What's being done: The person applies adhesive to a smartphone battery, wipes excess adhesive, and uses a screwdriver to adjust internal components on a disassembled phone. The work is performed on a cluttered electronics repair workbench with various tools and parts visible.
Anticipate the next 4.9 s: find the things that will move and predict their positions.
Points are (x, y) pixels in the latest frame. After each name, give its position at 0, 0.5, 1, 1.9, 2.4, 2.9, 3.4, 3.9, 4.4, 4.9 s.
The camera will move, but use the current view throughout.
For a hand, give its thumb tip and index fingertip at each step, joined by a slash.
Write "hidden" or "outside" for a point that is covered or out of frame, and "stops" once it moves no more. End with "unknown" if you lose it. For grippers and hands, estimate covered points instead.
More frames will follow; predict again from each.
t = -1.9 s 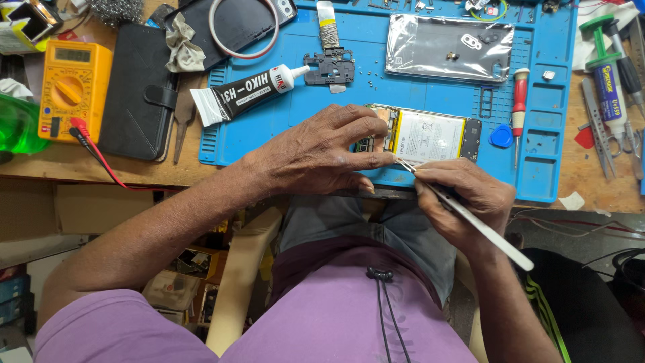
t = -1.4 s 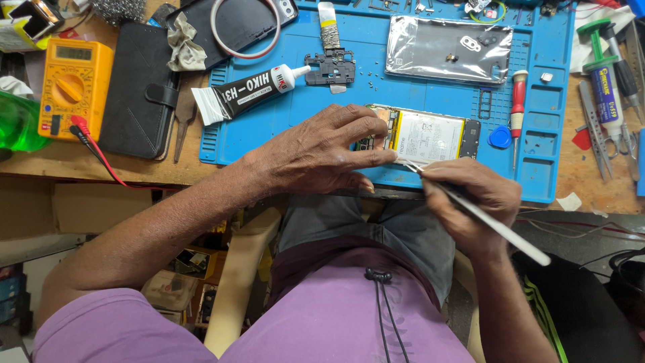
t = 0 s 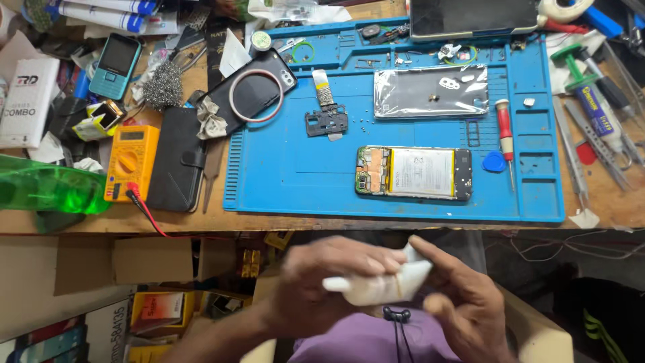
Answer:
black and white glue tube: (385, 285) (412, 283) (423, 246) (544, 252) (580, 217) (473, 164) (460, 186) (452, 180) stops
opened smartphone with exposed battery: (413, 172) (413, 172) (413, 172) (407, 192) (425, 172) (410, 159) (409, 167) (406, 164) (400, 164) (398, 164)
small white glue cap: (334, 284) (356, 278) (364, 229) (290, 190) (254, 170) stops
left hand: (375, 309)/(366, 263) (363, 282)/(364, 267) (364, 244)/(359, 232) (370, 209)/(389, 159) (398, 174)/(404, 142) (403, 170)/(400, 149) (398, 179)/(385, 164) stops
right hand: (426, 296)/(425, 238) (439, 288)/(433, 265) (449, 260)/(453, 238) (587, 273)/(574, 255) (618, 226)/(612, 213) (508, 165)/(521, 143) (499, 193)/(514, 174) (491, 185)/(507, 166) (490, 177)/(501, 162) (486, 179)/(498, 164)

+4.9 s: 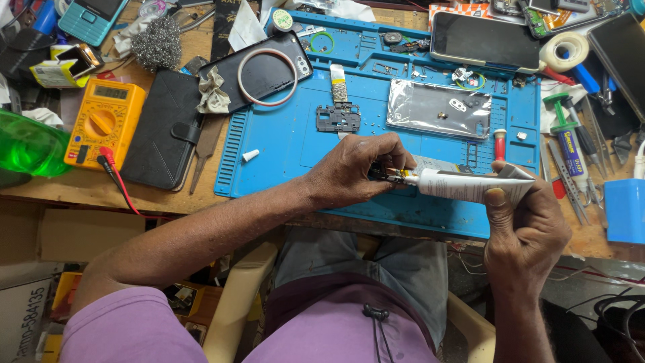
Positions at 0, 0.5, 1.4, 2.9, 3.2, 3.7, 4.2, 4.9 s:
black and white glue tube: (471, 186) (472, 186) (481, 189) (564, 203) (618, 237) (541, 223) (494, 182) (488, 180)
opened smartphone with exposed battery: (419, 167) (421, 168) (427, 168) (431, 176) (434, 177) (440, 169) (431, 163) (427, 160)
left hand: (397, 184)/(393, 169) (396, 184)/(394, 169) (396, 182)/(394, 167) (398, 185)/(406, 166) (396, 194)/(412, 172) (413, 174)/(417, 152) (412, 170)/(412, 150) (414, 170)/(412, 147)
right hand: (490, 190)/(499, 178) (492, 189)/(500, 178) (502, 190)/(511, 183) (602, 219)/(580, 201) (643, 255)/(617, 238) (571, 236)/(580, 224) (517, 193)/(526, 178) (507, 191)/(517, 176)

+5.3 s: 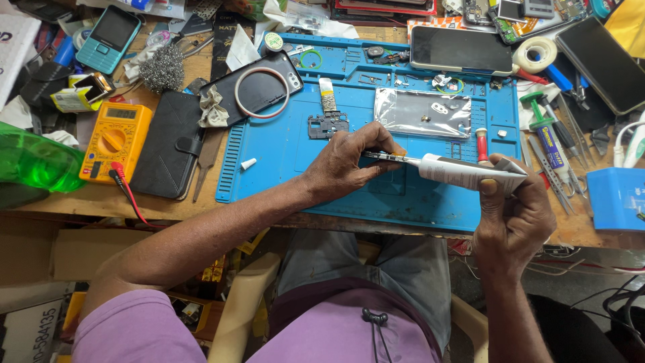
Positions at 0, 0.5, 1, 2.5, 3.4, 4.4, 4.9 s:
black and white glue tube: (468, 173) (463, 175) (468, 178) (448, 206) (445, 196) (454, 203) (453, 197)
small white glue cap: (248, 163) (248, 163) (248, 163) (365, 159) (375, 158) (377, 163) (378, 166)
left hand: (397, 170)/(394, 150) (396, 170)/(395, 150) (396, 172)/(395, 152) (358, 165)/(362, 156) (366, 163)/(372, 156) (371, 165)/(374, 160) (371, 167)/(377, 164)
right hand: (485, 180)/(496, 167) (476, 183)/(493, 169) (489, 188)/(503, 174) (463, 217)/(450, 190) (461, 207)/(447, 181) (461, 211)/(457, 184) (468, 211)/(454, 185)

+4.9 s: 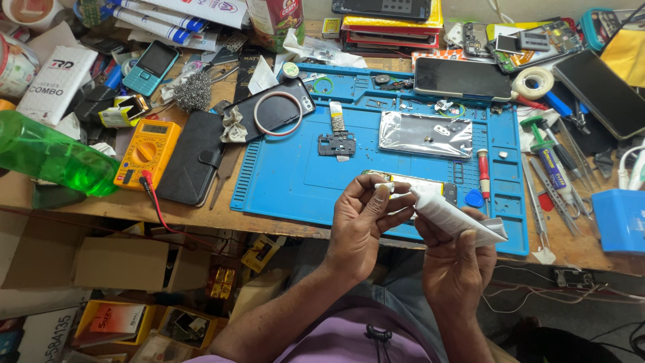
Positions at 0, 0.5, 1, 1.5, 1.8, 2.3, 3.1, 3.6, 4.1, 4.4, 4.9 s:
black and white glue tube: (457, 219) (454, 219) (454, 222) (461, 225) (446, 217) (278, 172) (258, 167) stops
opened smartphone with exposed battery: (415, 188) (415, 188) (415, 188) (415, 188) (415, 188) (415, 188) (424, 202) (420, 193) (417, 193) stops
small white glue cap: (384, 187) (384, 186) (383, 188) (384, 195) (386, 201) (238, 191) (235, 197) stops
left hand: (380, 189)/(385, 187) (380, 189)/(385, 186) (379, 190)/(384, 187) (383, 195)/(387, 192) (392, 207)/(393, 198) (281, 188)/(271, 168) (386, 220)/(395, 184) (398, 198)/(400, 183) stops
right hand: (474, 235)/(461, 210) (469, 232)/(460, 210) (469, 235)/(459, 212) (477, 237)/(466, 215) (467, 230)/(460, 214) (427, 233)/(453, 178) (448, 222)/(444, 194) (425, 209)/(424, 187) (418, 206)/(419, 182) (418, 206)/(421, 182) (420, 204)/(425, 183)

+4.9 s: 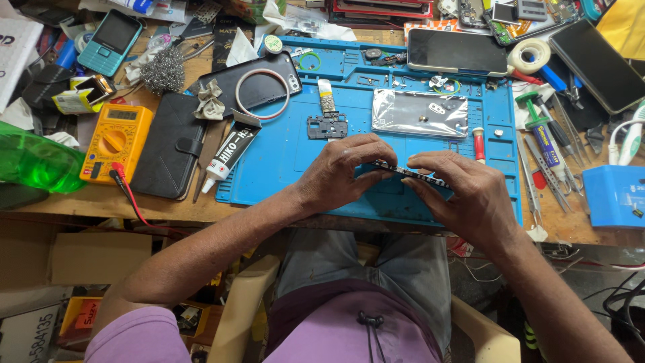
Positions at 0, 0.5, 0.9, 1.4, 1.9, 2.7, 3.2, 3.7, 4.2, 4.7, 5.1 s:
opened smartphone with exposed battery: (406, 172) (402, 172) (400, 172) (399, 171) (394, 171) (393, 170) (393, 172) (404, 172) (414, 172) (412, 164) (411, 164)
left hand: (389, 177)/(393, 164) (388, 177)/(393, 163) (389, 178)/(394, 164) (389, 178)/(395, 164) (388, 177)/(393, 165) (386, 178)/(392, 164) (387, 178)/(392, 166) (386, 176)/(393, 155) (393, 170)/(404, 146) stops
right hand: (409, 183)/(414, 162) (409, 183)/(411, 169) (411, 184)/(412, 170) (412, 172)/(410, 166) (407, 173)/(411, 168) (410, 176)/(405, 167) (410, 179)/(405, 168) (417, 183)/(408, 168) (422, 174)/(414, 160) stops

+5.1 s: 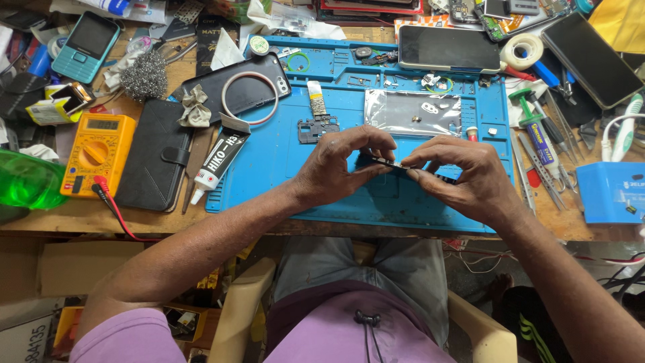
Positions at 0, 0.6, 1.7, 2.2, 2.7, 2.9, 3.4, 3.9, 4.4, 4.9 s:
opened smartphone with exposed battery: (406, 169) (402, 169) (399, 169) (402, 168) (413, 173) (416, 174) (419, 176) (418, 175) (400, 169) (424, 172)
left hand: (386, 172)/(394, 147) (391, 169)/(395, 141) (390, 175)/(395, 144) (390, 175)/(396, 154) (391, 174)/(396, 167) (392, 174)/(398, 167) (392, 177)/(395, 162) (392, 178)/(389, 151) (391, 171)/(386, 133) (394, 173)/(389, 139)
right hand: (415, 178)/(406, 163) (413, 178)/(406, 164) (408, 169)/(407, 164) (405, 167)/(405, 165) (406, 168)/(405, 167) (407, 169)/(407, 167) (406, 171)/(410, 168) (405, 170)/(410, 167) (414, 162)/(414, 157) (524, 143)/(524, 125)

